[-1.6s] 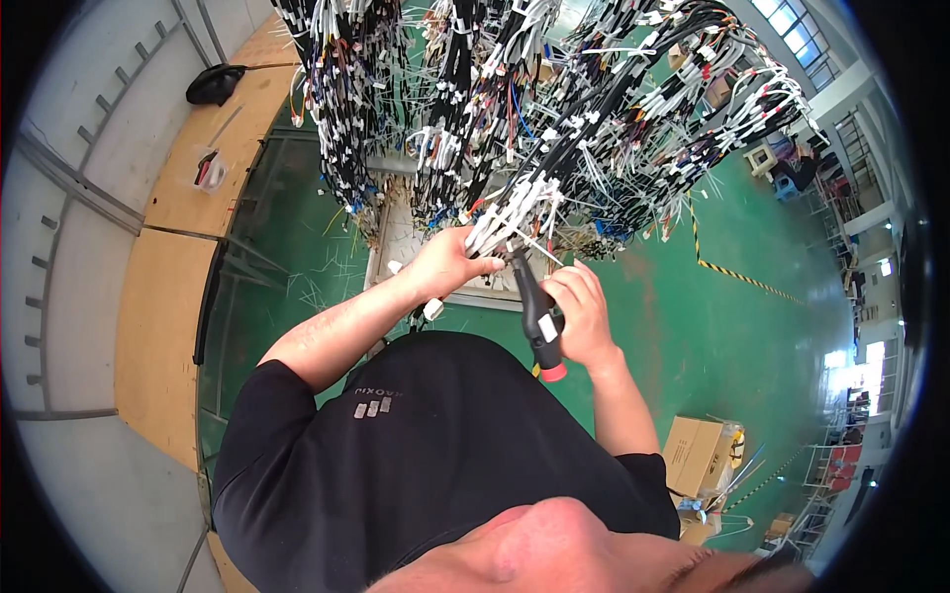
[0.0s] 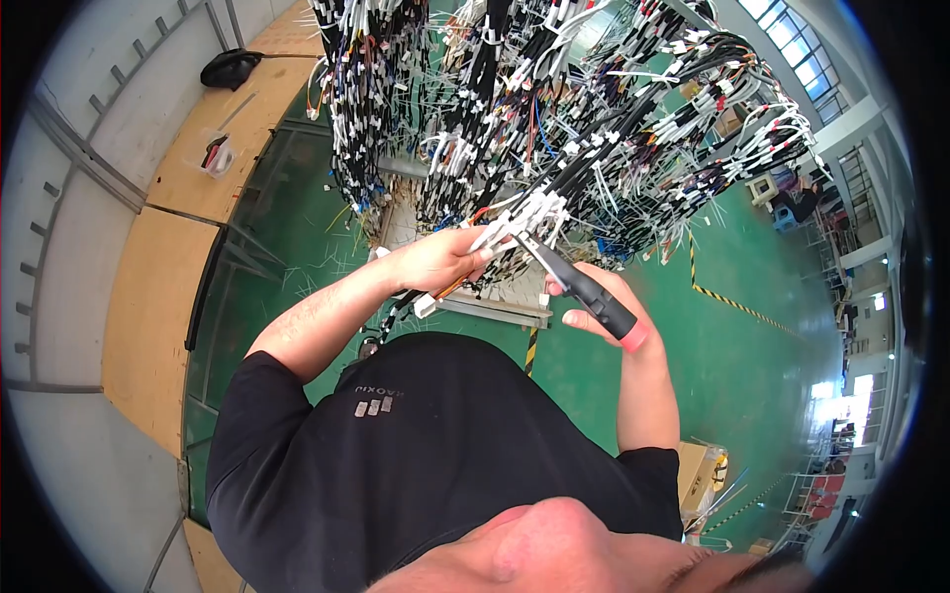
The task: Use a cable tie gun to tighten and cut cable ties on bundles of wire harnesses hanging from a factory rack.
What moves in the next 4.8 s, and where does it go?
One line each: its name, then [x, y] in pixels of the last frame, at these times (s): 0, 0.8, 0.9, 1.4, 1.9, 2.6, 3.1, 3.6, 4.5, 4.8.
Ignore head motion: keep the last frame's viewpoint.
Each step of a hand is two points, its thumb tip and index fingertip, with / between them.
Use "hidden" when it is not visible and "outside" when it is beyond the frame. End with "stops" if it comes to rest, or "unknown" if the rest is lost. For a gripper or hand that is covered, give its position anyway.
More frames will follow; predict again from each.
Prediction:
black cable tie gun with red cap: [588, 294] [558, 306] [568, 299] [624, 256] [606, 252] [574, 289] [566, 292] [581, 283] [599, 180] [609, 201]
thin black and white wire harness bundle: [522, 212] [518, 208] [518, 208] [535, 199] [531, 198] [529, 202] [523, 198] [509, 206] [500, 200] [484, 173]
thick black and white wire harness bundle: hidden hidden hidden hidden hidden hidden hidden [582, 170] [567, 192] [576, 203]
left hand: [491, 253]/[511, 236] [481, 249]/[483, 233] [483, 250]/[486, 234] [482, 244]/[509, 206] [470, 237]/[515, 205] [484, 243]/[510, 209] [483, 243]/[494, 213] [486, 255]/[487, 256] [473, 264]/[474, 247] [457, 227]/[447, 217]
right hand: [559, 320]/[554, 282] [558, 303]/[564, 276] [559, 303]/[568, 273] [598, 276]/[591, 256] [580, 280]/[580, 255] [568, 285]/[575, 283] [571, 287]/[579, 272] [554, 285]/[570, 267] [581, 197]/[549, 165] [584, 219]/[559, 187]

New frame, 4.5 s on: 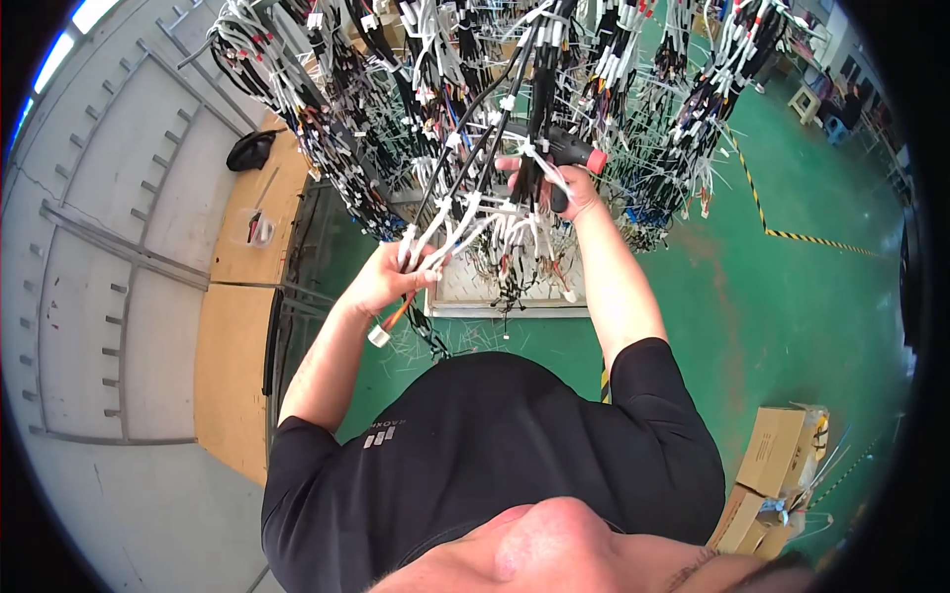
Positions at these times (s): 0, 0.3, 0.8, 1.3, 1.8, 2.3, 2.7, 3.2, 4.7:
black cable tie gun with red cap: [567, 153] [570, 173] [534, 176] [585, 154] [574, 172] [622, 182] [606, 177] [609, 189] [638, 300]
thin black and white wire harness bundle: [450, 211] [425, 191] [425, 203] [387, 186] [468, 202] [449, 168] [449, 163] [514, 178] hidden
thick black and white wire harness bundle: [528, 178] [522, 189] [510, 189] [544, 165] [532, 210] [588, 208] [568, 191] [555, 210] [523, 225]
left hand: [439, 278]/[442, 261] [413, 248]/[406, 241] [417, 272]/[411, 261] [357, 252]/[357, 244] [468, 268]/[495, 192] [445, 213]/[446, 201] [443, 205]/[453, 199] [505, 236]/[507, 214] [512, 317]/[532, 307]
right hand: [550, 178]/[512, 156] [541, 202]/[516, 176] [493, 188]/[522, 165] [558, 164]/[576, 153] [527, 195]/[531, 170] [587, 213]/[583, 174] [580, 206]/[561, 167] [573, 225]/[554, 186] [607, 326]/[616, 293]

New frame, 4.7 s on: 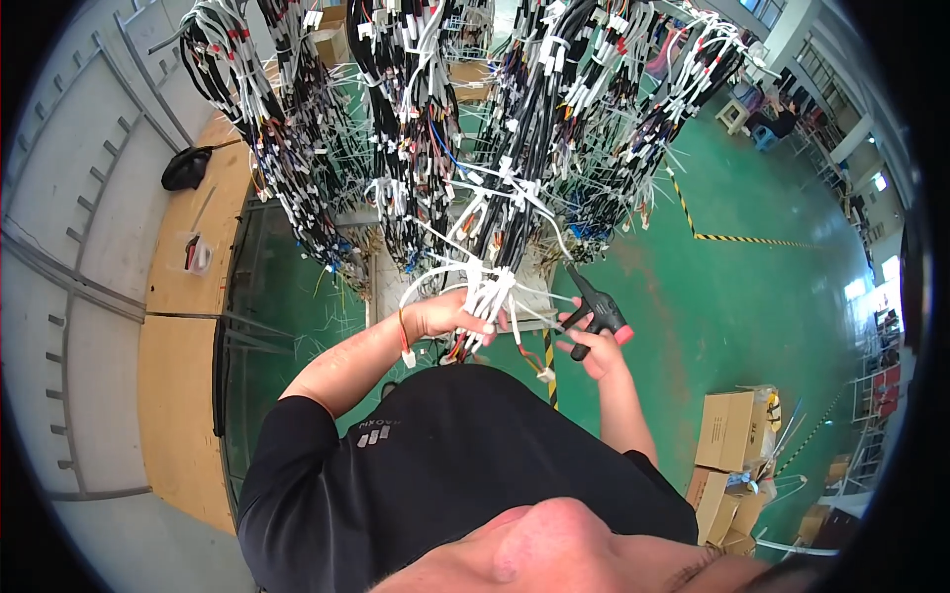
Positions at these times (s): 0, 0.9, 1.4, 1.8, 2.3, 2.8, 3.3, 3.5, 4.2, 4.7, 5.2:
black cable tie gun with red cap: [598, 307] [603, 226] [579, 241] [565, 256] [601, 237] [602, 224] [587, 240] [581, 235] [575, 274] [597, 217] [578, 227]
thick black and white wire harness bundle: [499, 245] [473, 217] [474, 216] [469, 217] [475, 222] [472, 227] [483, 228] [484, 225] stops
left hand: [492, 334]/[504, 323] [431, 282]/[430, 270] [420, 285]/[422, 270] [430, 282]/[426, 269] [437, 305]/[444, 310] [433, 299]/[446, 323] [453, 306]/[457, 301] [455, 308]/[457, 298] [455, 297]/[465, 290] [453, 289]/[446, 283] [449, 289]/[441, 282]
right hand: [572, 334]/[575, 303] [588, 249]/[578, 206] [581, 244]/[574, 227] [580, 254]/[572, 223] [575, 258]/[562, 219] [576, 256]/[560, 223] [563, 268]/[559, 229] [560, 255]/[565, 241] [557, 286]/[566, 247] [572, 255]/[561, 219] [556, 253]/[564, 231]

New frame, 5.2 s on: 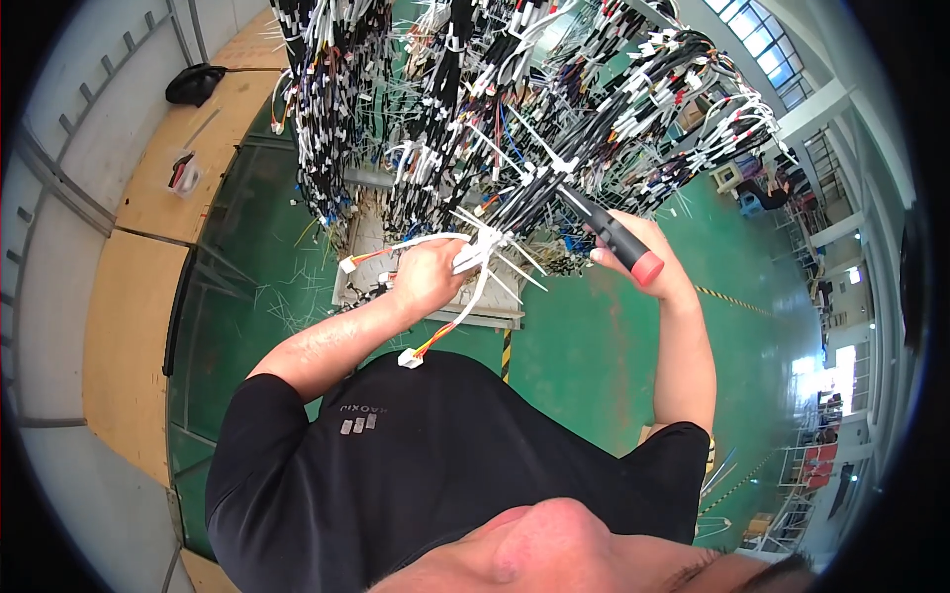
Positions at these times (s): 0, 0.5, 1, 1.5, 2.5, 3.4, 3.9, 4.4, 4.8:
black cable tie gun with red cap: [615, 237] [572, 275] [603, 262] [577, 255] [568, 279] [644, 289] [649, 320] [654, 278] [636, 228]
thick black and white wire harness bundle: [517, 208] [514, 204] [488, 183] [479, 181] [491, 198] [526, 225] [542, 240] [525, 215] [514, 201]
left hand: [469, 265]/[462, 257] [466, 265]/[463, 254] [427, 233]/[444, 268] [422, 229]/[433, 271] [453, 279]/[454, 283] [475, 294]/[496, 290] [486, 304]/[512, 326] [481, 267]/[475, 248] [460, 245]/[457, 232]
right hand: [591, 255]/[601, 238] [584, 279]/[589, 249] [575, 277]/[572, 239] [569, 254]/[566, 222] [565, 277]/[577, 251] [604, 309]/[613, 274] [606, 340]/[616, 304] [624, 299]/[628, 261] [613, 260]/[610, 221]

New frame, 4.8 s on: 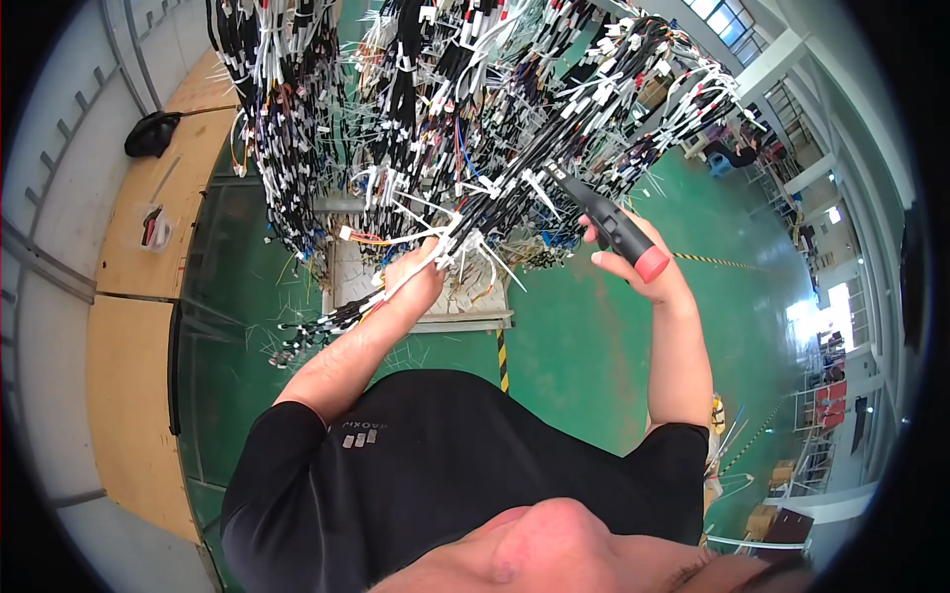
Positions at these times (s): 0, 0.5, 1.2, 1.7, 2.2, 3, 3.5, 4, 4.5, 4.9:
black cable tie gun with red cap: [613, 225] [589, 238] [570, 224] [574, 219] [564, 225] [537, 266] [544, 271] [541, 275] [541, 294] [537, 291]
thick black and white wire harness bundle: [487, 211] [478, 211] [462, 189] [462, 188] [464, 190] [471, 198] [475, 209] [476, 211] [486, 224] [466, 221]
left hand: [440, 263]/[436, 251] [423, 255]/[426, 242] [397, 227]/[405, 213] [399, 222]/[407, 206] [401, 224]/[408, 209] [403, 233]/[414, 222] [411, 244]/[419, 235] [414, 249]/[419, 237] [430, 270]/[434, 261] [425, 265]/[428, 246]
right hand: [594, 260]/[586, 222] [565, 279]/[559, 249] [546, 271]/[538, 233] [546, 266]/[541, 228] [537, 269]/[534, 230] [512, 284]/[530, 261] [513, 301]/[529, 262] [541, 285]/[546, 264] [550, 307]/[549, 267] [554, 288]/[557, 264]

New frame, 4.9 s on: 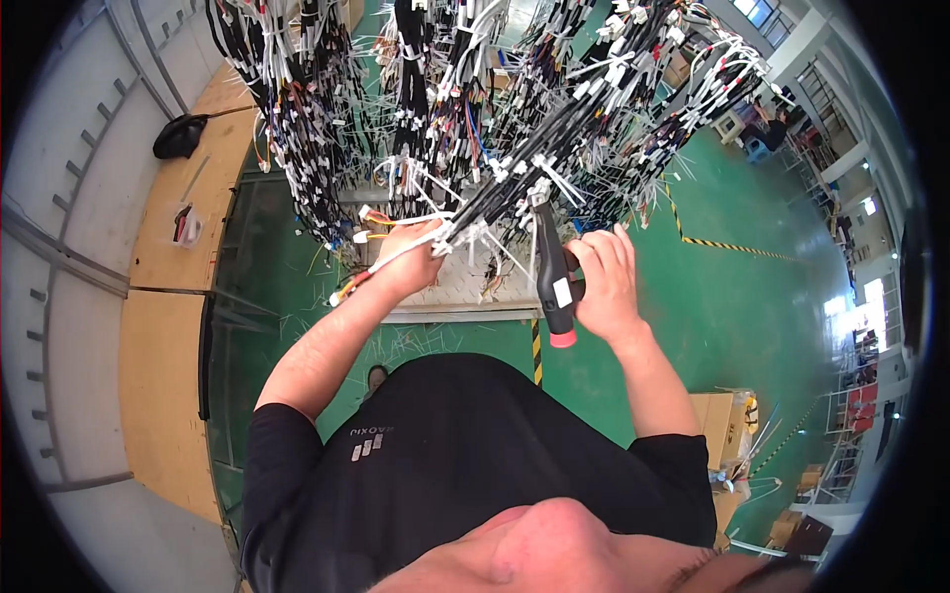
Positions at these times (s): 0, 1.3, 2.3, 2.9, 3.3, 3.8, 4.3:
black cable tie gun with red cap: [554, 279] [672, 204] [629, 185] [640, 178] [635, 194] [640, 188] [615, 221]
thick black and white wire harness bundle: [484, 208] [517, 225] [515, 222] stops
left hand: [443, 253]/[445, 234] [492, 276]/[488, 279] [513, 267]/[502, 281] [499, 253]/[494, 289] [504, 254]/[494, 289] stops
right hand: [573, 276]/[573, 250] [641, 245]/[634, 202] [617, 230]/[606, 206] [641, 229]/[613, 188] [639, 242]/[608, 192] [633, 233]/[613, 184] [621, 239]/[602, 212]

